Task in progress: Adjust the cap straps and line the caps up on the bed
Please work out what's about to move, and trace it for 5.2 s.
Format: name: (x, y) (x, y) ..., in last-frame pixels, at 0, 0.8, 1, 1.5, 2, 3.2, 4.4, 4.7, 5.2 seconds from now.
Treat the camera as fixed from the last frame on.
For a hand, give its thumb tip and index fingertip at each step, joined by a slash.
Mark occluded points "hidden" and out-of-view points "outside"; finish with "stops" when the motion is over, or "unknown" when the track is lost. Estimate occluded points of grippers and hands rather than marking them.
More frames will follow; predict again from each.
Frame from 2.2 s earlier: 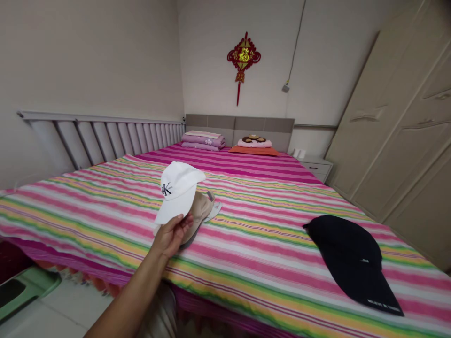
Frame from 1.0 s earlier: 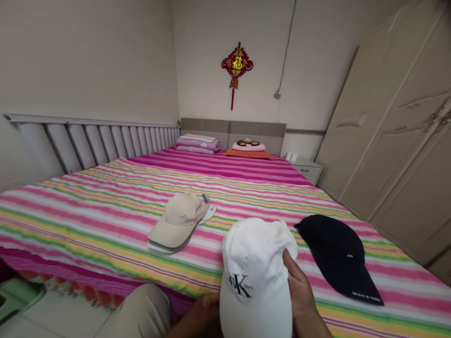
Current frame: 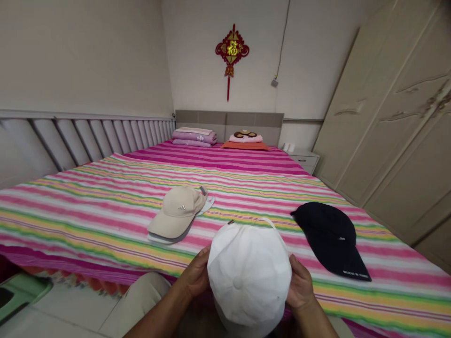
white CK baseball cap: (249, 276) (267, 292) (265, 295) (261, 300) (258, 302) (241, 313) (240, 323) (241, 328) (244, 335)
left hand: (219, 251)/(219, 249) (221, 263)/(232, 253) (221, 260)/(229, 254) (219, 264)/(232, 255) (220, 262)/(237, 250) (245, 257)/(240, 258) (252, 278)/(249, 260) (248, 272)/(249, 258) (238, 260)/(240, 252)
right hand: (290, 253)/(274, 257) (303, 273)/(295, 268) (309, 275)/(299, 270) (294, 288)/(284, 270) (295, 295)/(283, 277) (295, 272)/(281, 274) (257, 260)/(265, 276) (253, 260)/(262, 276) (265, 250)/(263, 269)

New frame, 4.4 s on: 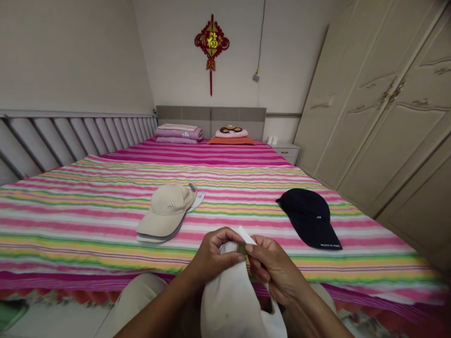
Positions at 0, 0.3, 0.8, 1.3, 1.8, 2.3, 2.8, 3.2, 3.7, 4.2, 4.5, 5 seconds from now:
white CK baseball cap: (235, 299) (235, 303) (238, 308) (238, 306) (236, 308) (236, 307) (236, 308) (236, 308) (235, 306) (235, 314) (235, 314) (234, 320)
left hand: (243, 259)/(240, 244) (239, 254)/(240, 242) (229, 245)/(231, 239) (231, 244)/(232, 239) (232, 246)/(230, 239) (233, 250)/(230, 239) (234, 249)/(231, 240) (236, 253)/(234, 242) (231, 252)/(231, 243) (233, 260)/(234, 248) (237, 267)/(237, 253) (221, 238)/(235, 246)
right hand: (246, 242)/(255, 255) (243, 243)/(252, 256) (253, 233)/(253, 249) (249, 239)/(259, 254) (247, 240)/(257, 255) (248, 240)/(259, 254) (247, 241)/(260, 255) (248, 243)/(253, 256) (245, 242)/(242, 256) (243, 248)/(247, 254) (242, 258)/(254, 251) (242, 260)/(256, 253)

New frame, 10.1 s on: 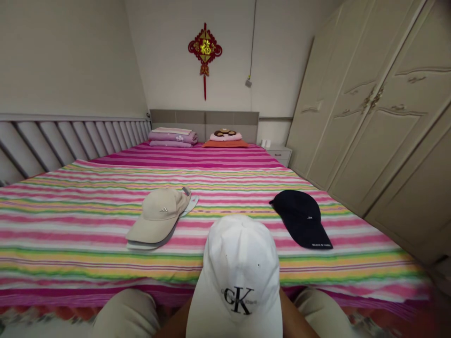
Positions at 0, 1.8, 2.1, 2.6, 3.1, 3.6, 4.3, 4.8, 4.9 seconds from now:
white CK baseball cap: hidden (236, 263) (257, 237) (264, 219) (264, 216) (264, 213) (264, 217) stops

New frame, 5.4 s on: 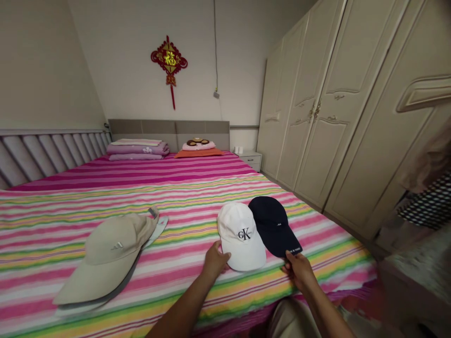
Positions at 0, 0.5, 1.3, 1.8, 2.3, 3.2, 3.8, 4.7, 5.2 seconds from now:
beige baseball cap: (110, 254) (110, 254) (110, 254) (110, 254) (116, 232) (195, 313) outside outside outside
left hand: (230, 254)/(223, 241) (206, 298)/(208, 283) (92, 311)/(91, 310) (72, 301)/(72, 303) (93, 273)/(89, 270) (135, 309)/(157, 300) outside/(156, 314) (131, 325)/(139, 317) (151, 337)/(162, 322)
right hand: (281, 246)/(290, 257) (245, 279)/(247, 292) (200, 331)/outside (200, 334)/outside (203, 334)/outside (221, 281)/(216, 259) (229, 322)/(219, 285) outside/(210, 325) (220, 303)/(211, 307)

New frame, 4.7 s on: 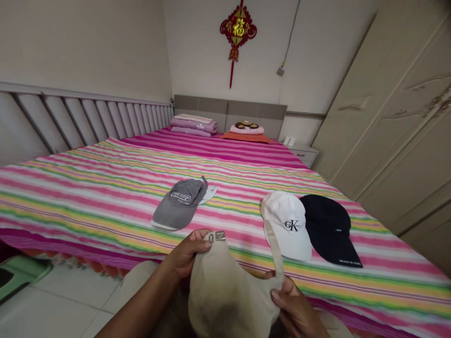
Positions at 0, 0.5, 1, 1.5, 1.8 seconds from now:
beige baseball cap: (231, 291) (231, 305) (234, 304) (235, 298) (236, 299)
left hand: (211, 246)/(213, 245) (226, 260)/(230, 255) (228, 265)/(233, 264) (231, 262)/(235, 264) (233, 261)/(236, 265)
right hand: (274, 292)/(264, 276) (281, 264)/(270, 264) (262, 265)/(266, 277) (257, 264)/(260, 280) (254, 264)/(258, 279)

